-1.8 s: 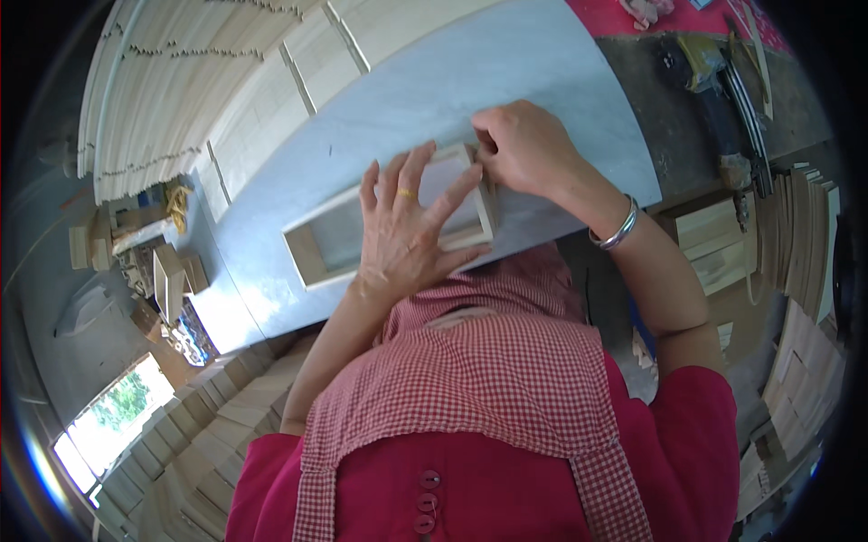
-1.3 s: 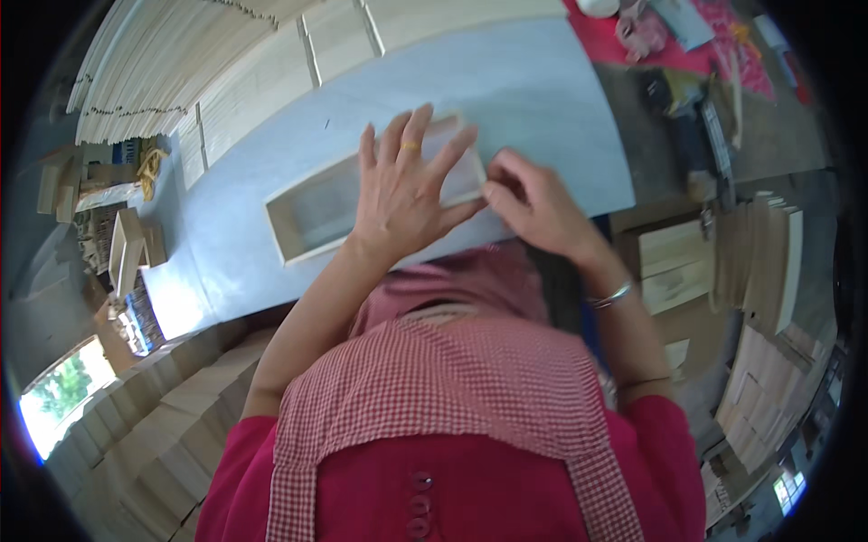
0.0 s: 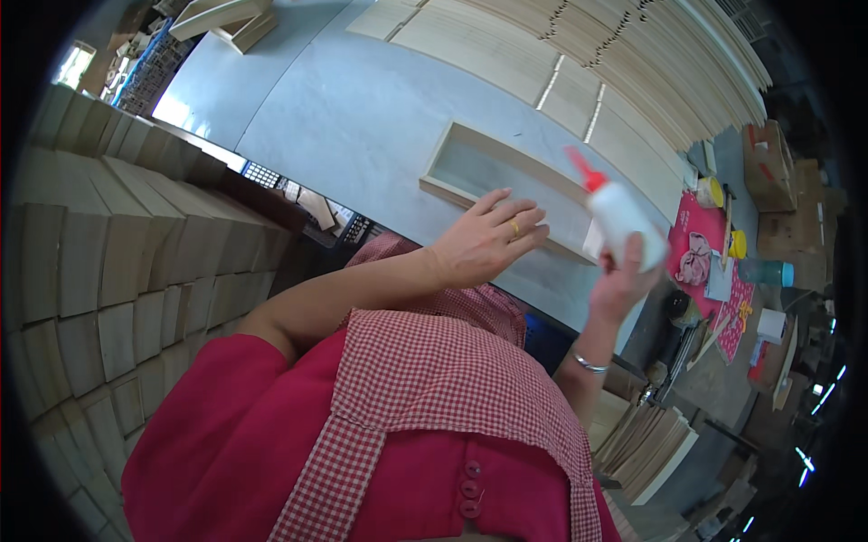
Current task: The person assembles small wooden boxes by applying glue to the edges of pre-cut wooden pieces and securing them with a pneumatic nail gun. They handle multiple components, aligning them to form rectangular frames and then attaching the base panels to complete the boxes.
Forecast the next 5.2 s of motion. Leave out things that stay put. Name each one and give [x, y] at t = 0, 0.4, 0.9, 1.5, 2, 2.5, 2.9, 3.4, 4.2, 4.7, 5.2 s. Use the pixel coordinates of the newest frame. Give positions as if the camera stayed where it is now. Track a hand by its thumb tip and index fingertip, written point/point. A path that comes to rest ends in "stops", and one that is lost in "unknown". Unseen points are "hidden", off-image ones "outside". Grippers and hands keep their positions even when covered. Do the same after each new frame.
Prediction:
white glue bottle with red nozzle: [623, 221] [504, 198] [524, 187] [531, 181] [498, 188] [509, 154] [526, 148] [607, 207] [658, 263] [647, 310] [506, 219]
left hand: [516, 246]/[542, 233] [497, 272]/[517, 247] [442, 226]/[450, 197] [410, 205]/[424, 182] [391, 206]/[403, 174] [390, 195]/[398, 169] [391, 192]/[398, 167] [388, 190]/[394, 166] [384, 188]/[391, 164] [384, 188]/[392, 165] [393, 189]/[399, 166]
right hand: [631, 230]/[645, 223] [512, 210]/[550, 184] [553, 205]/[574, 188] [573, 214]/[583, 189] [512, 209]/[543, 189] [517, 172]/[554, 160] [529, 165]/[567, 157] [605, 217]/[630, 219] [653, 267]/[669, 274] [645, 317]/[662, 318] [511, 226]/[540, 217]

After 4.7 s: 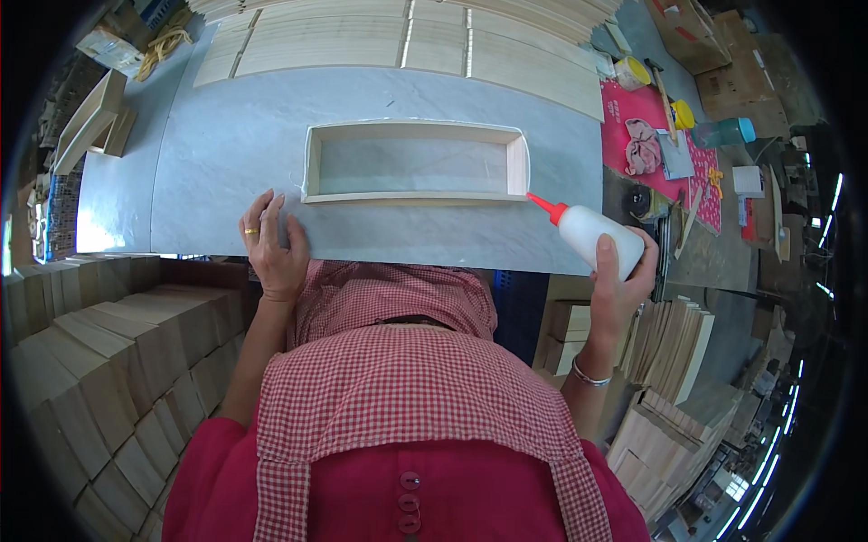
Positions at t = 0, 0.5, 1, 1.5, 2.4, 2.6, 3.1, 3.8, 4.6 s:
rectangular wooden box frame: [416, 163] [416, 163] [416, 163] [416, 163] [416, 163] [416, 163] [413, 159] [127, 143] [381, 102]
white glue bottle with red nozzle: [595, 237] [405, 208] [458, 214] [558, 237] [633, 152] [626, 113] [618, 114] stops
pink rag: [642, 146] [642, 146] [642, 146] [642, 146] [642, 146] [642, 146] [663, 141] [306, 231] [617, 162]
left hand: [288, 219]/[282, 195] [296, 216]/[289, 193] [296, 217]/[290, 194] [292, 217]/[286, 195] [310, 237]/[283, 153] [316, 234]/[296, 135] [314, 207]/[301, 135] [102, 220]/[118, 163] [228, 183]/[246, 151]
right hand: [604, 236]/[626, 229] [407, 209]/[440, 182] [465, 211]/[500, 187] [570, 231]/[592, 224] [629, 159]/[647, 171] [630, 112]/[641, 127] [659, 143]/[668, 135] [317, 247]/[298, 239] [615, 149]/[611, 158]

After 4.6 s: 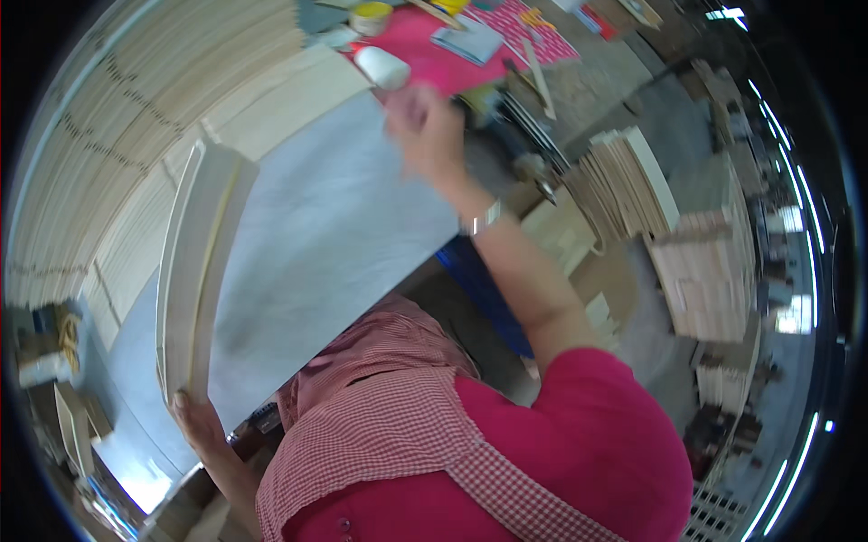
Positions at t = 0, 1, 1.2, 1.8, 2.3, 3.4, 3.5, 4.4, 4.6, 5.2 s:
rectangular wooden box frame: [201, 264] [289, 287] stops
pink rag: [410, 108] [450, 71] stops
thin wooden base panel: hidden [557, 259] [563, 254] [667, 239] [292, 250] [282, 253] [279, 255] [283, 255] [279, 257] [275, 261]
left hand: [176, 399]/[170, 364] [234, 378]/[182, 346] [233, 378]/[178, 346] [165, 383]/[131, 363] [213, 354]/[220, 323] [241, 363]/[229, 360] [239, 364]/[229, 362] [238, 368]/[230, 366] [235, 367]/[228, 366] [233, 371]/[230, 375]
right hand: [389, 105]/[396, 113] [539, 258]/[568, 277] [546, 263]/[572, 278] [638, 273]/[644, 265] [364, 280]/[314, 254] [358, 227]/[292, 187] [356, 230]/[292, 191] [363, 189]/[354, 160] [381, 218]/[386, 210] [374, 221]/[387, 220]

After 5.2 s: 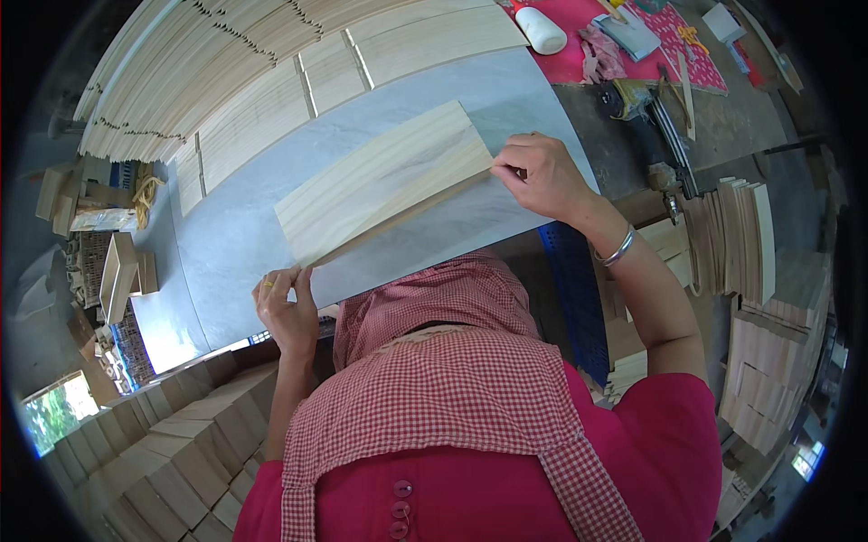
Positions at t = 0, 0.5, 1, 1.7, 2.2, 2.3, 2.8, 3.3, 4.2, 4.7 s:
rectangular wooden box frame: [396, 210] [396, 210] [396, 210] [391, 206] [379, 219] [381, 216] [388, 205] [364, 221] [352, 212] [286, 242]
thin wooden base panel: [385, 180] [398, 172] [398, 172] [401, 179] [383, 180] [390, 178] [395, 171] [373, 182] [351, 191] [278, 224]
yellow pneumatic nail gun: [637, 117] [635, 109] [641, 112] [566, 145] [512, 162] [493, 166] [486, 165] [423, 211] [377, 246] [450, 213]
left hand: [305, 269]/[300, 272] [353, 238]/[324, 219] [450, 178]/[419, 146] [458, 176]/[425, 139] [333, 245]/[311, 213] [345, 239]/[322, 211] [359, 229]/[334, 202] [342, 259]/[313, 229] [339, 268]/[306, 235] [268, 263]/[258, 256]
right hand: [499, 168]/[511, 172] [631, 132]/[650, 106] [633, 140]/[649, 132] [555, 181]/[579, 161] [508, 203]/[526, 168] [491, 209]/[510, 173] [479, 206]/[506, 181] [427, 257]/[435, 211] [392, 291]/[389, 253] [456, 256]/[458, 203]

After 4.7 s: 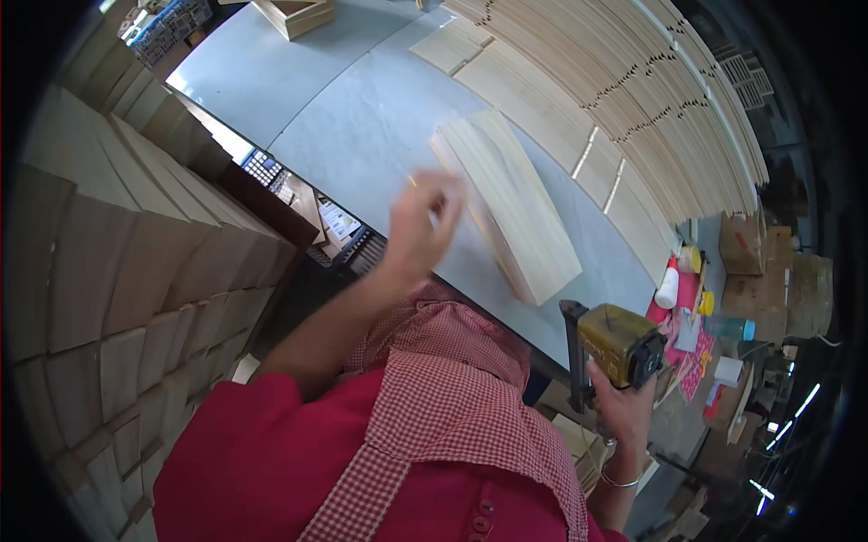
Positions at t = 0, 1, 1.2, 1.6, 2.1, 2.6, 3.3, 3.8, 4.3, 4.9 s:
rectangular wooden box frame: [496, 217] [491, 219] [492, 223] [495, 219] [514, 248] [514, 251] [533, 259] [534, 259] [532, 260] [526, 260]
thin wooden base panel: [513, 203] [509, 205] [510, 208] [510, 207] [516, 236] [518, 241] [536, 248] stops
yellow pneumatic nail gun: [616, 350] [620, 320] [616, 311] [618, 305] [649, 322] [644, 317] [623, 316] [625, 317] [619, 316] [557, 318]
left hand: [459, 202]/[456, 184] [444, 118]/[430, 112] [443, 119]/[430, 113] [455, 127]/[440, 96] [534, 269]/[548, 209] [536, 275]/[549, 211] [512, 274]/[530, 211] [513, 271]/[531, 212] [480, 293]/[520, 209] [465, 282]/[492, 220]
right hand: [589, 367]/[609, 343] [597, 341]/[610, 322] [596, 334]/[613, 312] [600, 330]/[614, 311] [629, 334]/[637, 331] [627, 328]/[632, 327] [602, 334]/[611, 320] [601, 333]/[612, 321] [591, 337]/[603, 317] [525, 348]/[538, 324]

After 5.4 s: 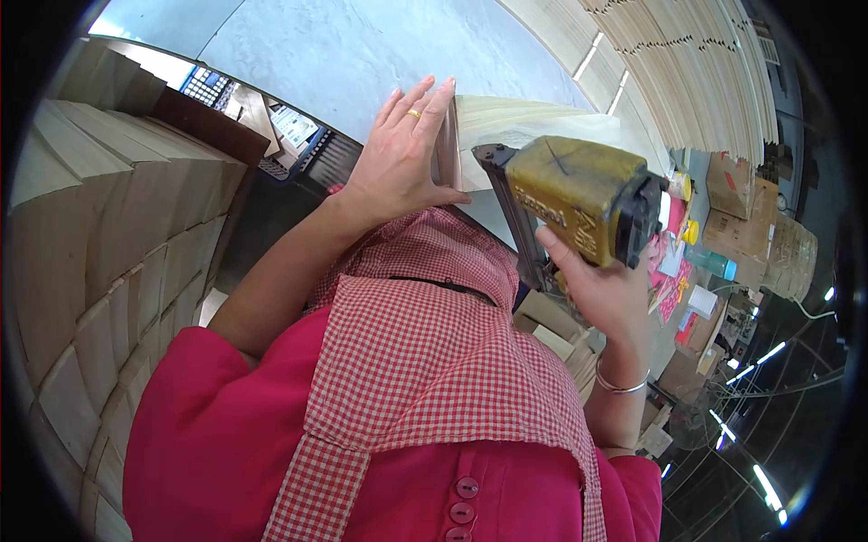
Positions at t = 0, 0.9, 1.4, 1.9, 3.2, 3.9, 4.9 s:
rectangular wooden box frame: [529, 152] [534, 150] [489, 109] [351, 11] hidden hidden hidden
thin wooden base panel: [542, 133] [540, 130] [494, 131] [356, 32] hidden hidden hidden
yellow pneumatic nail gun: [576, 203] [553, 163] [692, 227] [648, 276] hidden hidden [651, 274]
long grooved wooden strip: [579, 70] [579, 70] [579, 70] [579, 70] [579, 70] [562, 84] [612, 109]
left hand: [463, 193]/[453, 82] [462, 193]/[455, 88] [367, 111]/[359, 102] [296, 119]/[277, 113] unknown
right hand: [541, 237]/[555, 212] [535, 212]/[549, 186] [659, 237]/[661, 238] [625, 286]/[644, 286] [631, 234]/[649, 226] [611, 202]/[626, 185] [589, 195]/[597, 180]

